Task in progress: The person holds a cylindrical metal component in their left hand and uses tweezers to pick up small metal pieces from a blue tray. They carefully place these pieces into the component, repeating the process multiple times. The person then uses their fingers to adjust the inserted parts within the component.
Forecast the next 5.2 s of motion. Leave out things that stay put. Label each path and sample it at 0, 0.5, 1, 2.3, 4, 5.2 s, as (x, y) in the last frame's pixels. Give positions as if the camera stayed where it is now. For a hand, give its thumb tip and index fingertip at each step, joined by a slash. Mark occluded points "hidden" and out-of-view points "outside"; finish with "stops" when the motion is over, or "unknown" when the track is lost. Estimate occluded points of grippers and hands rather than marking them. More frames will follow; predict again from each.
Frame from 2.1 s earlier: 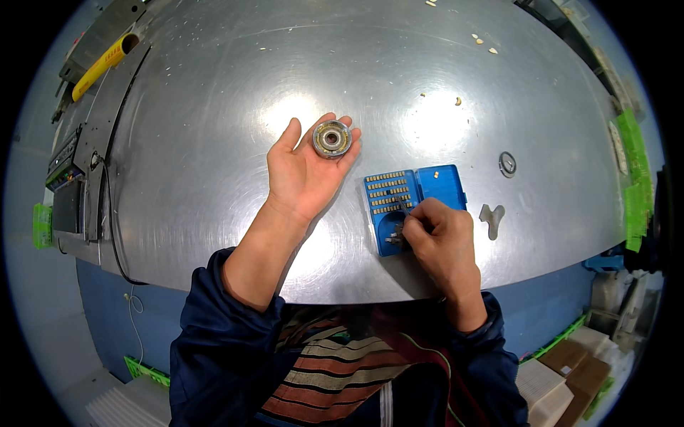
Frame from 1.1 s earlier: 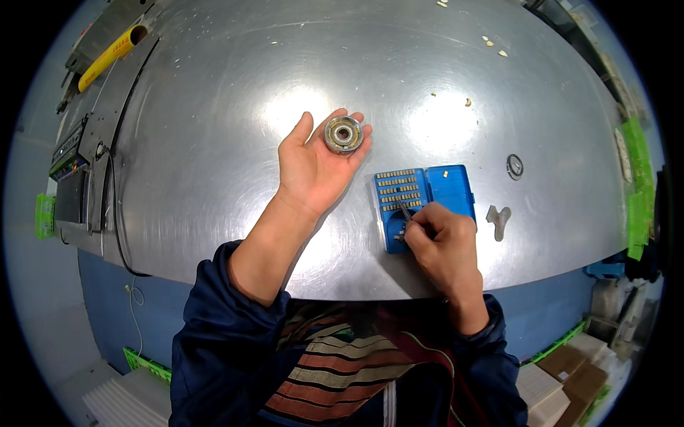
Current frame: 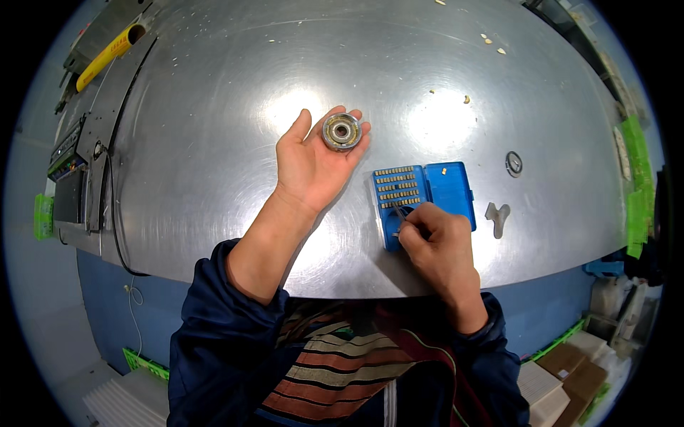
metal tweezers: (403, 213) (406, 213) (410, 213) (424, 209) (421, 218) (411, 218)
right hand: (407, 224)/(413, 232) (413, 224)/(416, 228) (416, 224)/(419, 227) (430, 220)/(429, 223) (429, 228)/(429, 232) (420, 232)/(420, 234)

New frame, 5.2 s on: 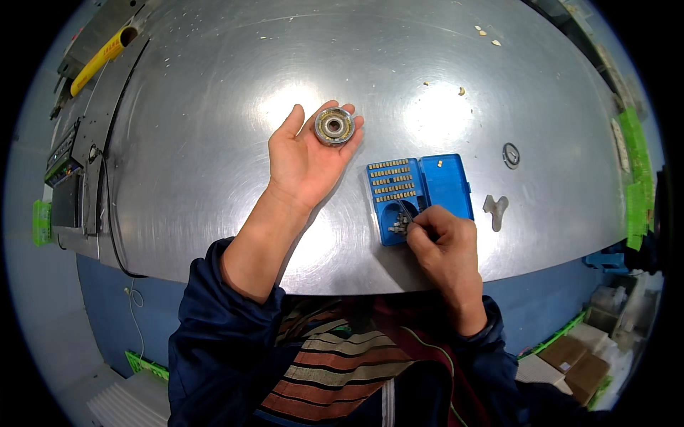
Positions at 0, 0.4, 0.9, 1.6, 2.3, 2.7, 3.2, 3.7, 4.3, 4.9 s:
metal tweezers: (407, 212) (405, 213) (402, 213) (397, 216) (433, 206) (409, 189) (403, 185) (398, 187) (402, 186) (406, 186)
right hand: (417, 226)/(417, 228) (414, 226)/(416, 229) (410, 227)/(412, 230) (404, 229)/(406, 232) (441, 219)/(442, 221) (418, 198)/(423, 202) (411, 199)/(419, 203) (406, 197)/(413, 201) (408, 195)/(415, 200) (413, 193)/(419, 200)

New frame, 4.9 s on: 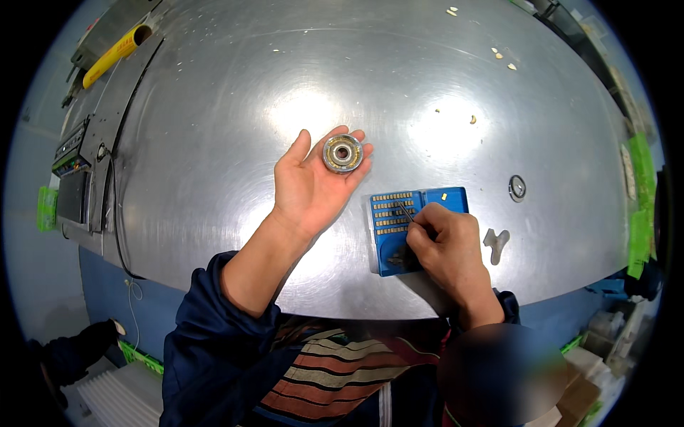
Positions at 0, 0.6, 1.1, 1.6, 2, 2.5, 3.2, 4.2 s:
metal tweezers: (408, 217) (424, 211) (425, 211) (424, 211) (423, 216) (422, 218) (416, 223) (425, 215)
right hand: (414, 224)/(421, 231) (428, 224)/(431, 229) (433, 222)/(437, 230) (430, 222)/(435, 229) (431, 227)/(435, 233) (432, 228)/(433, 232) (422, 230)/(425, 232) (433, 226)/(432, 229)

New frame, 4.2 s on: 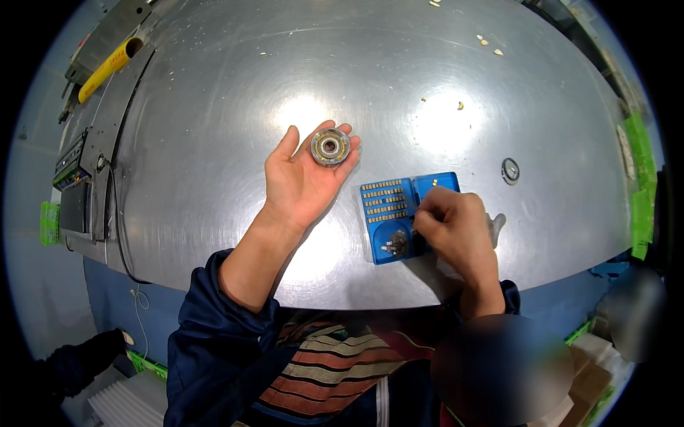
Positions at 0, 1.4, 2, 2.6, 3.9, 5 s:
cylindrical metal component: (330, 147) (333, 143) (332, 142) (330, 165) (371, 197) (370, 199)
metal tweezers: (417, 202) (459, 175) (506, 205) stops
small brass piece: (435, 183) (435, 183) (439, 206) (444, 235) (374, 255) (371, 227)
left hand: (293, 130)/(333, 124) (296, 127)/(335, 121) (291, 126)/(334, 119) (277, 146)/(333, 134) (307, 173)/(371, 161) (309, 176)/(369, 165)
right hand: (426, 212)/(426, 215) (455, 179)/(456, 180) (443, 173)/(449, 177) (448, 236)/(435, 221) (377, 264)/(383, 263) (375, 234)/(382, 231)

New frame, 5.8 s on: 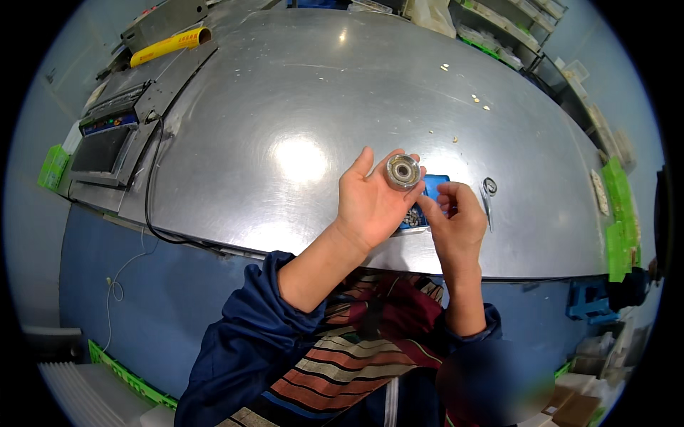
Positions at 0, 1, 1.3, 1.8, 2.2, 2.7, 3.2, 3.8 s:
cylindrical metal component: (402, 172) (406, 181) (402, 195) (370, 189) (371, 190) (389, 203) (383, 212) (386, 205)
dark-rimmed metal ring: (491, 186) (491, 186) (491, 186) (488, 185) (490, 183) (406, 206) (382, 211) (386, 204)
left hand: (364, 149)/(404, 152) (371, 156)/(412, 163) (374, 170)/(413, 178) (356, 170)/(380, 171) (357, 171)/(378, 173) (378, 183)/(399, 182) (373, 190)/(396, 192) (389, 202)/(393, 187)
right hand: (424, 197)/(440, 192) (447, 202)/(469, 177) (397, 214)/(414, 173) (499, 185)/(500, 180) (493, 190)/(493, 189) (415, 217)/(414, 209) (383, 243)/(389, 207) (495, 197)/(492, 178)

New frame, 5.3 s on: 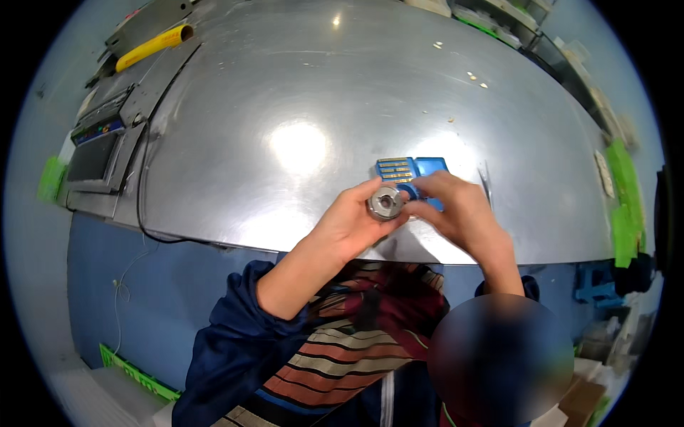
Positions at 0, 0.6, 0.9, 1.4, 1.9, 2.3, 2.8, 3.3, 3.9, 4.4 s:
round silver metal cap: (386, 202) (383, 198) (384, 201) (395, 199) (395, 200) (391, 201) (400, 206) (393, 210) stops
flat Y-shaped metal key: hidden (474, 209) (469, 239) (468, 248) (465, 252) (465, 256) (418, 197) (389, 202) (386, 209) (383, 208)
left hand: (378, 180)/(395, 181) (373, 174)/(391, 180) (371, 175)/(393, 182) (407, 205)/(408, 187) (395, 182)/(405, 188) (385, 178)/(403, 186) (386, 182)/(408, 184) (385, 185)/(406, 186) (380, 190)/(405, 190) (382, 190)/(400, 187)
right hand: (422, 201)/(427, 181) (472, 224)/(478, 204) (458, 261)/(475, 228) (463, 268)/(473, 241) (463, 267)/(471, 252) (464, 266)/(467, 254) (426, 197)/(428, 190) (402, 192)/(404, 190) (394, 224)/(397, 203) (411, 210)/(386, 192)

